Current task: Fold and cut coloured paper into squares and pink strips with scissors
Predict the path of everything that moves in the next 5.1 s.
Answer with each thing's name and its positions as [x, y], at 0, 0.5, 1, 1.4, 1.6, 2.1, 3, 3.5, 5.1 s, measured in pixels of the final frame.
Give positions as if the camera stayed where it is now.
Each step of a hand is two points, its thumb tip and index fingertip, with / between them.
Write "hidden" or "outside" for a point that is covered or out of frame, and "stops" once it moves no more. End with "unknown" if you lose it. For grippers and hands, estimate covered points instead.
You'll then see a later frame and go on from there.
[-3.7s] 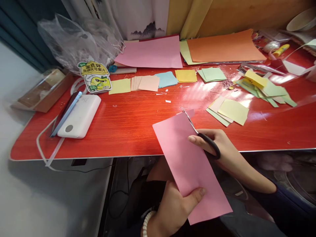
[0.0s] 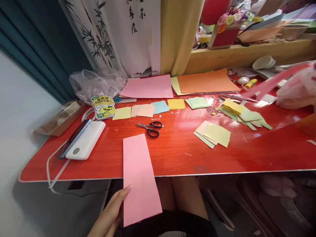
creased pink paper sheet: [140, 178] [140, 173] [141, 168] [141, 166] [139, 161] [150, 164] [160, 161] [177, 165] [191, 151]
pink paper rectangle: hidden hidden hidden [123, 177] [104, 163] [7, 185] [108, 150] stops

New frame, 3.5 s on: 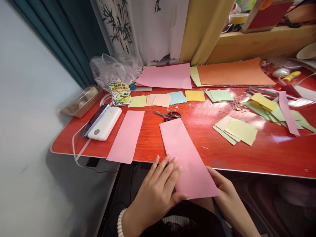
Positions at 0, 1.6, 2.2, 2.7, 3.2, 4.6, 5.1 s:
black-handled scissors: [169, 116] [169, 116] [169, 116] [176, 111] [157, 73] hidden hidden
creased pink paper sheet: [185, 158] [202, 146] [192, 145] [189, 154] [181, 150] [186, 149] [185, 150]
right hand: [197, 181]/[190, 169] [208, 154]/[190, 146] [186, 166]/[189, 148] [186, 170]/[191, 159] [190, 160]/[189, 151] unknown

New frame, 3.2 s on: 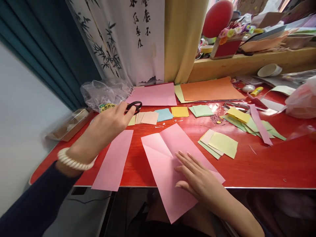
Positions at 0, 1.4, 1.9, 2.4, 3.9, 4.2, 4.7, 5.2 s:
black-handled scissors: [133, 107] hidden hidden outside [200, 217] [198, 216] [196, 215] [196, 214]
creased pink paper sheet: [176, 165] [181, 163] [180, 165] hidden [165, 136] [164, 131] [164, 134] [164, 136]
left hand: [124, 116]/[134, 112] [197, 197]/[193, 169] unknown

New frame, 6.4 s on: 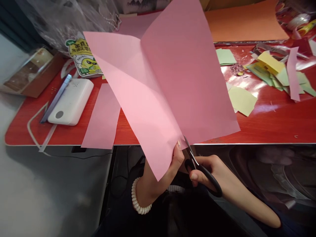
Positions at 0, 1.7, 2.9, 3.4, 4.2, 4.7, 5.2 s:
black-handled scissors: [198, 168] [193, 172] [193, 171] [192, 173] [190, 171] stops
creased pink paper sheet: [162, 92] [159, 127] [164, 126] [165, 125] [166, 124] [166, 119] [166, 121]
left hand: [180, 146]/[185, 152] [172, 176]/[174, 179] [158, 154]/[155, 166] [158, 154]/[155, 165] [157, 152]/[155, 163] [157, 151]/[160, 154] [156, 148]/[155, 156]
right hand: [183, 173]/[198, 181] [177, 179]/[195, 186] [180, 174]/[189, 186] [176, 177]/[191, 188] [175, 174]/[193, 190] [174, 174]/[192, 192] [172, 174]/[192, 192]

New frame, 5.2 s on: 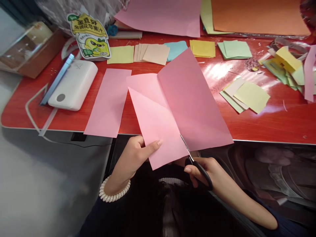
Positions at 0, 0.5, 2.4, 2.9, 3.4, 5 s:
black-handled scissors: [195, 163] [197, 170] [216, 183] [283, 177] [247, 173] [204, 181]
creased pink paper sheet: [172, 113] [169, 122] [199, 126] [212, 39] [179, 128] [185, 118]
left hand: [163, 139]/[161, 147] [164, 145]/[163, 152] [199, 95]/[211, 97] unknown
right hand: [178, 166]/[196, 184] [184, 175]/[198, 186] [218, 186]/[209, 198] outside/[232, 182] [246, 177]/[217, 173] [193, 185]/[192, 192]

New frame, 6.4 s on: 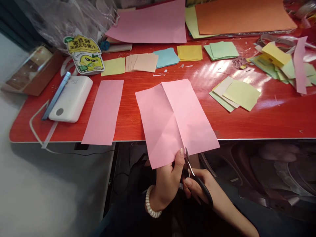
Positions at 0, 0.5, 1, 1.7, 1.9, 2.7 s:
black-handled scissors: [195, 178] [192, 176] [191, 174] [193, 172] stops
creased pink paper sheet: [175, 120] [175, 119] [176, 117] [179, 121] [179, 121] [182, 119]
right hand: [180, 182]/[188, 194] [178, 179]/[188, 195] [176, 179]/[188, 195] [179, 175]/[186, 190] [179, 174]/[187, 189] [180, 171]/[188, 186]

